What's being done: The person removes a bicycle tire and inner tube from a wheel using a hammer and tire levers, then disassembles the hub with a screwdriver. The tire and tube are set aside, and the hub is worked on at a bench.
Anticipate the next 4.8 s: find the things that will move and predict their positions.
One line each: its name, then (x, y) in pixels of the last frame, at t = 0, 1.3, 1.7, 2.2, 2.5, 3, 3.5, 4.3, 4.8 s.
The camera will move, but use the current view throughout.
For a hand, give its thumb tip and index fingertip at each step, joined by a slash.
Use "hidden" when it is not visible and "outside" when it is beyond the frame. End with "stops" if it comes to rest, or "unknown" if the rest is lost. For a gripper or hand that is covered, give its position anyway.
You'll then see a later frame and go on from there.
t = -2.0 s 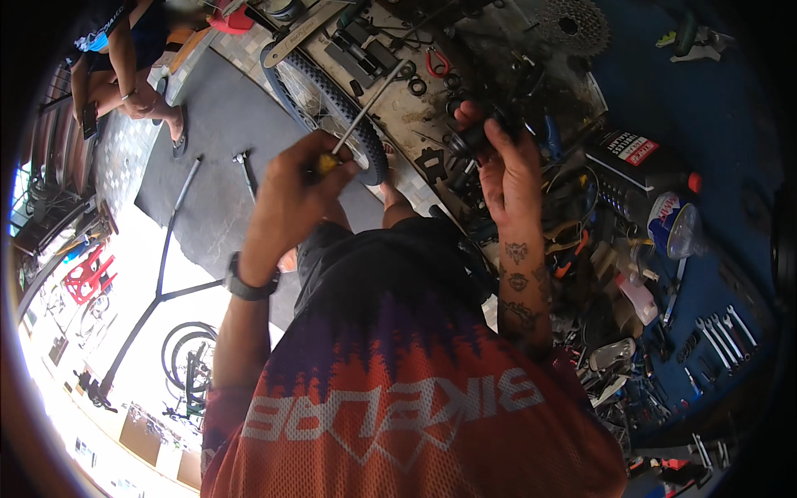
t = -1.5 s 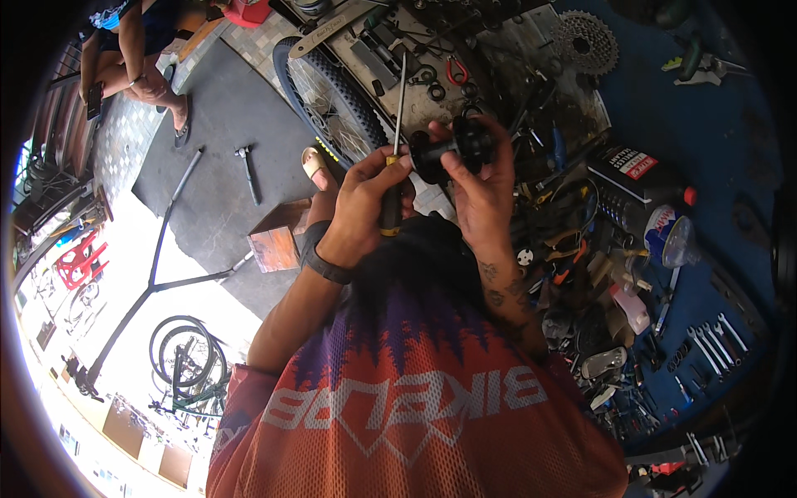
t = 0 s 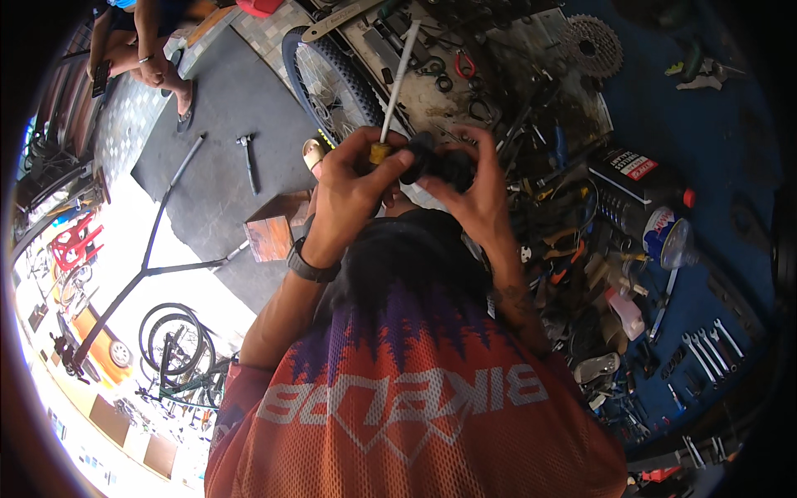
yellow and black screwdriver: (385, 131) (345, 202) (344, 206) (341, 207) (351, 207) (348, 197) (337, 193) (359, 178) (340, 181)
black bicycle hub: (436, 162) (437, 129) (443, 126) (450, 126) (448, 127) (441, 121) (439, 118) (423, 110) (434, 105)
left hand: (408, 158)/(404, 146) (330, 235)/(333, 198) (324, 236)/(334, 206) (323, 245)/(333, 207) (329, 248)/(341, 203) (329, 237)/(347, 191) (320, 228)/(342, 182) (351, 229)/(353, 179) (327, 235)/(326, 201)
right hand: (422, 177)/(448, 130) (426, 136)/(436, 104) (428, 133)/(435, 102) (445, 136)/(437, 105) (436, 132)/(433, 109) (436, 130)/(430, 106) (435, 122)/(423, 99) (423, 121)/(419, 93) (424, 123)/(426, 99)

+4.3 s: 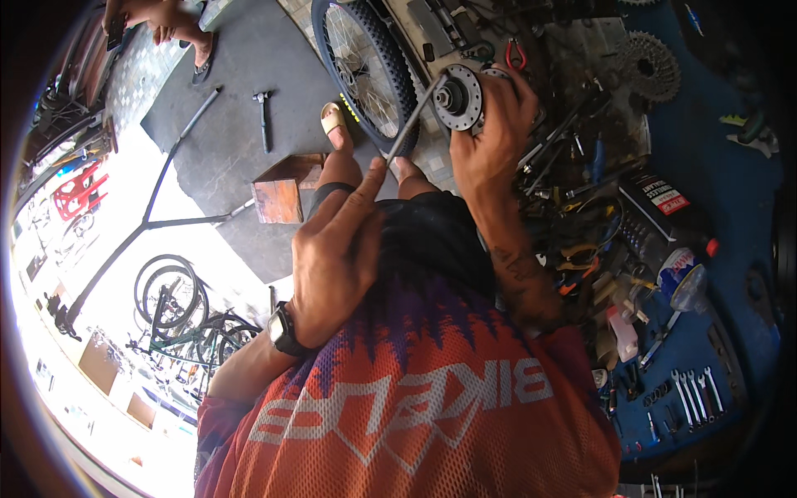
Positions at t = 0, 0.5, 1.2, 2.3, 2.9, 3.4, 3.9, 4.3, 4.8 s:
yellow and black screwdriver: (386, 164) (365, 166) (370, 205) (371, 205) (373, 199) (358, 196) (366, 199) (388, 197) (392, 164)
black bicycle hub: (466, 98) (480, 95) (513, 111) (510, 120) (511, 115) (502, 117) (502, 119) (500, 117) (467, 105)
small black hub end cap: hidden hidden (493, 129) (488, 136) (492, 131) (494, 135) (494, 132) (478, 110) (455, 86)
left hand: (369, 219)/(379, 166) (343, 227)/(345, 186) (338, 247)/(354, 201) (339, 244)/(355, 212) (338, 244)/(356, 203) (323, 240)/(341, 200) (332, 243)/(349, 200) (356, 246)/(367, 197) (383, 197)/(377, 169)
right hand: (464, 109)/(466, 79) (466, 114)/(471, 86) (477, 142)/(498, 89) (472, 153)/(487, 105) (470, 147)/(490, 95) (465, 154)/(487, 96) (462, 149)/(491, 98) (455, 134)/(487, 89) (446, 119)/(461, 102)

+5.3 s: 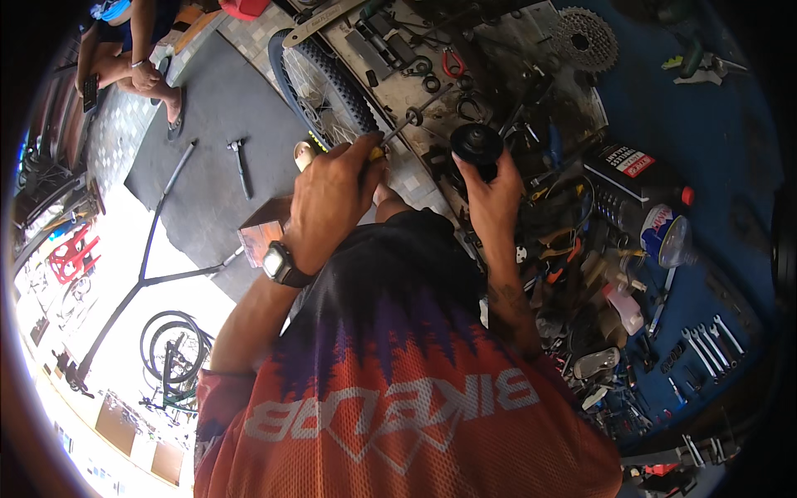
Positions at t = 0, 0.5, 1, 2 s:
yellow and black screwdriver: (384, 141) (372, 118) (499, 142) (538, 174)
black bicycle hub: (476, 147) (498, 163) (538, 202) (391, 92)
small black hub end cap: (413, 116) (438, 91) (434, 90) hidden
left hand: (375, 167)/(374, 141) (353, 145)/(350, 126) (488, 173)/(483, 145) (404, 114)/(391, 107)
right hand: (456, 154)/(469, 139) (481, 170)/(493, 156) (515, 203)/(545, 185) (463, 140)/(479, 147)

